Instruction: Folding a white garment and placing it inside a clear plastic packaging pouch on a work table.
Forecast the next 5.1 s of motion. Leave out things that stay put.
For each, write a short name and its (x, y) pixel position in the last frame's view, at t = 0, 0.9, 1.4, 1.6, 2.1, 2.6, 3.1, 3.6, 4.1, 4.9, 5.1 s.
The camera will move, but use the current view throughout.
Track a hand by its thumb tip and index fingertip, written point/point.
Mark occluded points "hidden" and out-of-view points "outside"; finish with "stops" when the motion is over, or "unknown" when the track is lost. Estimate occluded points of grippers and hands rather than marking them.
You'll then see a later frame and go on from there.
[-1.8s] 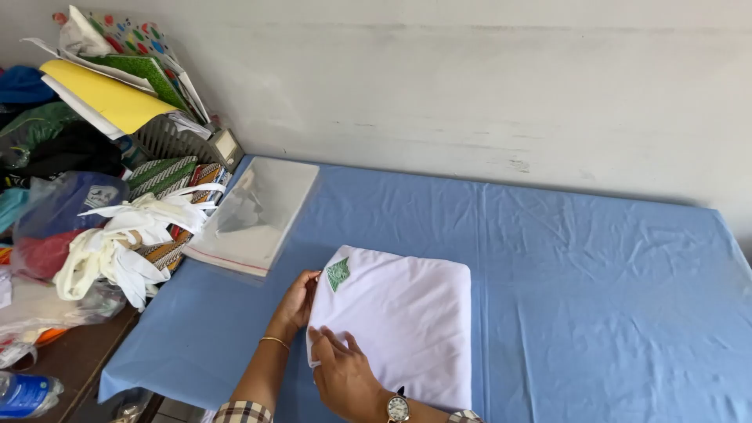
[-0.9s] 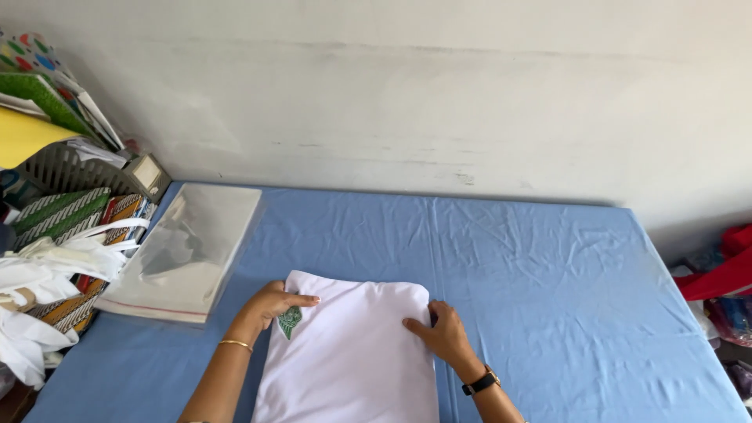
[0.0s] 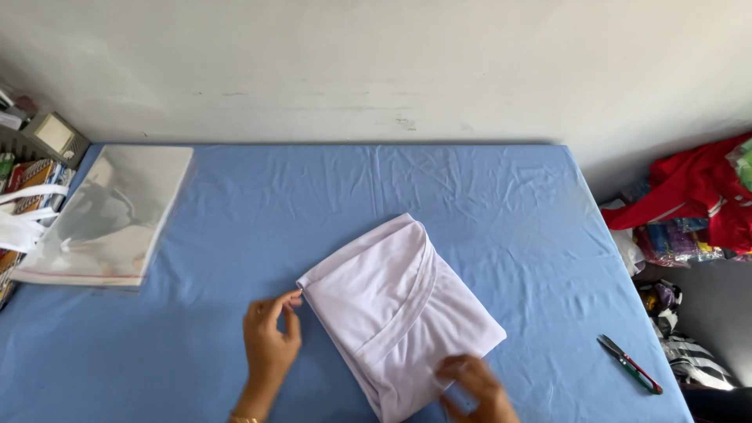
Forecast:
white garment with green emblem: (399, 315) (400, 321) (396, 323) (389, 317) (396, 320) (396, 322) (396, 319) (397, 319) (390, 323) (374, 299) (393, 311)
left hand: (286, 310)/(299, 293) outside/(393, 422) (374, 355)/(366, 328) (374, 329)/(360, 293) (367, 392)/(376, 358) (365, 393)/(369, 393) outside/(402, 418) outside (357, 354)/(359, 319) (372, 390)/(369, 353) (379, 406)/(378, 377)
right hand: (437, 393)/(435, 376) (497, 321)/(503, 333) (447, 288)/(448, 263) (405, 281)/(409, 243) outside/(401, 397) outside (494, 333)/(498, 338) (507, 329)/(513, 321) (442, 352)/(432, 297) (422, 283)/(412, 289) (458, 335)/(457, 332)

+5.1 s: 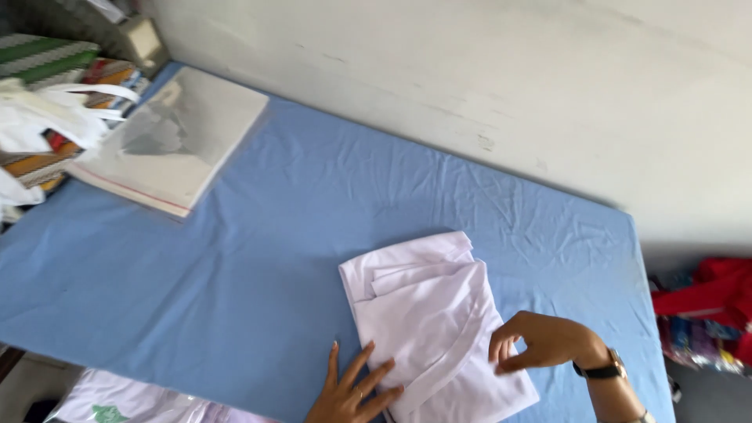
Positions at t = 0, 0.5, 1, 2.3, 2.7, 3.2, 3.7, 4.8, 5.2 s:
white garment with green emblem: (432, 327) (433, 340) (436, 346) (441, 347) (435, 350) (456, 356) (452, 360) (422, 294) (414, 290)
left hand: (394, 417)/(402, 388) outside outside (406, 305)/(391, 297) (396, 313)/(389, 308) (420, 347)/(427, 317) (420, 362)/(431, 328) (361, 287)/(362, 295) (349, 283)/(339, 285)
right hand: (496, 372)/(492, 369) (520, 381)/(523, 394) (526, 388)/(541, 388) (481, 297)/(489, 301) (510, 356)/(522, 357) outside outside (429, 233)/(446, 243) (447, 244)/(451, 222)

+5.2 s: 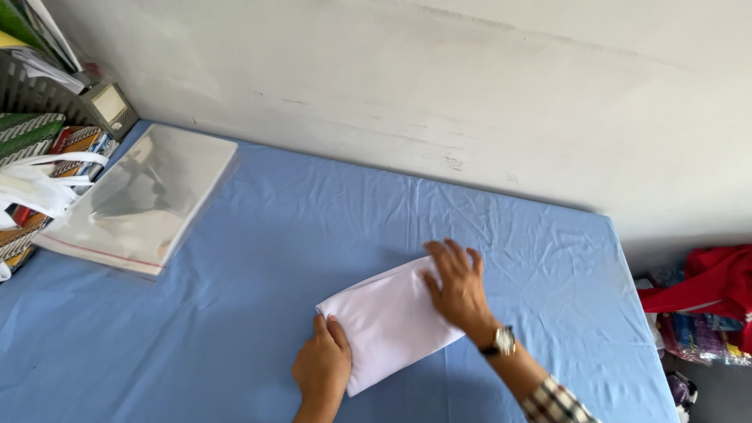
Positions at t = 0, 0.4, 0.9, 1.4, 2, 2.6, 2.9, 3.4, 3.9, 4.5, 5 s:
white garment with green emblem: (391, 323) (396, 322) (426, 328) (453, 407) (447, 404) (443, 394) (443, 394) (443, 394) (443, 394) (443, 394) (441, 407)
clear plastic pouch: hidden hidden hidden hidden hidden hidden hidden (149, 197) (159, 197) (261, 283) (296, 295)
left hand: (331, 320)/(323, 322) (329, 314)/(314, 315) (373, 316)/(359, 299) outside (405, 388)/(401, 341) (272, 296)/(266, 272) (156, 259)/(158, 245) (114, 225)/(115, 234) (149, 235)/(141, 234) (321, 318)/(317, 322) (376, 405)/(347, 401)
right hand: (424, 270)/(425, 247) (418, 284)/(418, 253) (465, 295)/(472, 278) outside (455, 408)/(471, 349) outside/(465, 381) unknown

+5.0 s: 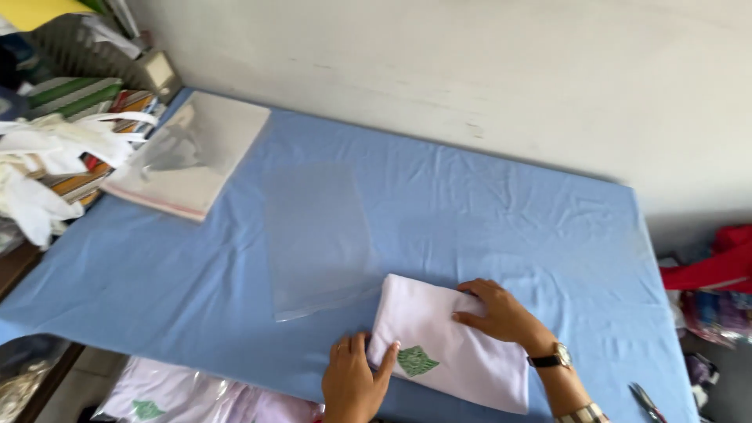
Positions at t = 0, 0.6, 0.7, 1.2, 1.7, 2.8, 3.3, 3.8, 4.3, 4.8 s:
white garment with green emblem: (452, 343) (493, 356) (493, 355) (472, 344) (489, 326) hidden (493, 382) (496, 384) (493, 387) (492, 379)
clear plastic pouch: (320, 241) (320, 241) (320, 241) (320, 241) (322, 233) (432, 268) (434, 276) (416, 272) (431, 281) (441, 272)
left hand: (392, 345)/(365, 342) (452, 325)/(419, 323) (460, 320)/(420, 319) (445, 321)/(423, 308) (340, 313)/(333, 283) (423, 326)/(424, 331) (445, 341)/(447, 328) (457, 337)/(462, 348) (470, 368)/(490, 349) (478, 363)/(498, 351)
right hand: (455, 315)/(458, 292) (496, 331)/(506, 327) (487, 328)/(506, 323) (452, 367)/(475, 364) (491, 345)/(511, 303) unknown

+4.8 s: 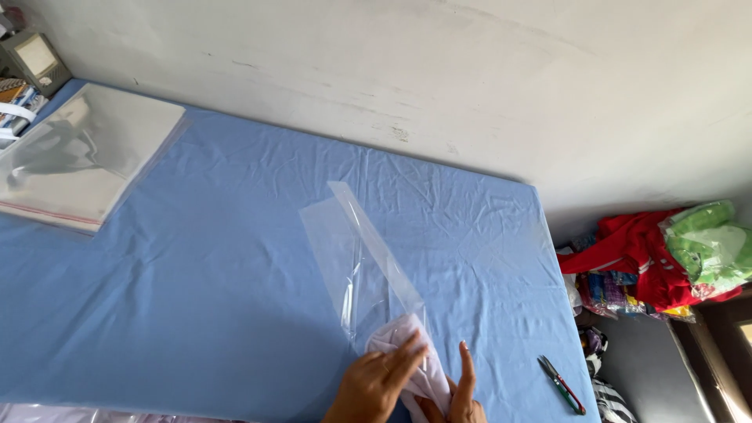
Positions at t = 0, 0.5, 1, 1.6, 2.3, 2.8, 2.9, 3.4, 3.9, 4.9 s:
white garment with green emblem: (417, 374) (426, 368) (426, 369) (425, 363) (443, 369) (449, 372) (447, 371) stops
clear plastic pouch: (364, 273) (390, 290) (385, 280) (388, 272) (377, 278) (372, 276) (371, 277) (381, 289) (373, 289) (384, 293)
left hand: (404, 360)/(422, 345) (370, 339)/(339, 308) (408, 354)/(402, 337) (391, 342)/(417, 339) (395, 331)/(398, 329) (379, 317)/(390, 322) (375, 319)/(388, 322) (380, 321)/(387, 321) (362, 314)/(382, 323) (365, 320)/(396, 325)
right hand: (420, 397)/(466, 347) (436, 397)/(450, 349) (432, 391)/(475, 342) (432, 389)/(482, 329) (427, 373)/(482, 307) (439, 375)/(437, 364) (424, 366)/(421, 340) (420, 355)/(401, 329) (393, 363)/(387, 332) (384, 348)/(374, 326)

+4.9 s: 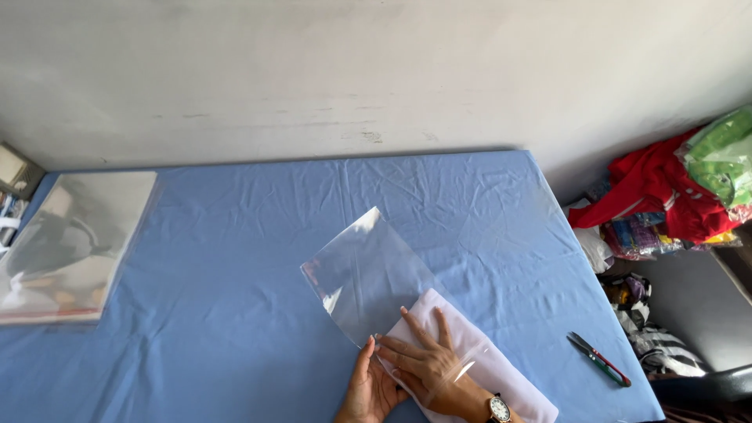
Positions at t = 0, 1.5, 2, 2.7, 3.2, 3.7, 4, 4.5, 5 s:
white garment with green emblem: (462, 368) (461, 364) (449, 360) (438, 357) (435, 352) (444, 357) (437, 361) (430, 360) (500, 317)
clear plastic pouch: (388, 303) (388, 308) (388, 303) (398, 327) (403, 339) (412, 344) (402, 344) (396, 341) (486, 333)
left hand: (373, 336)/(407, 333) (406, 345)/(400, 328) (411, 349)/(403, 330) (411, 380)/(408, 361) (451, 416)/(435, 374) (436, 422)/(446, 406) (489, 347)/(484, 305) (487, 319)/(463, 297) (486, 329)/(487, 277)

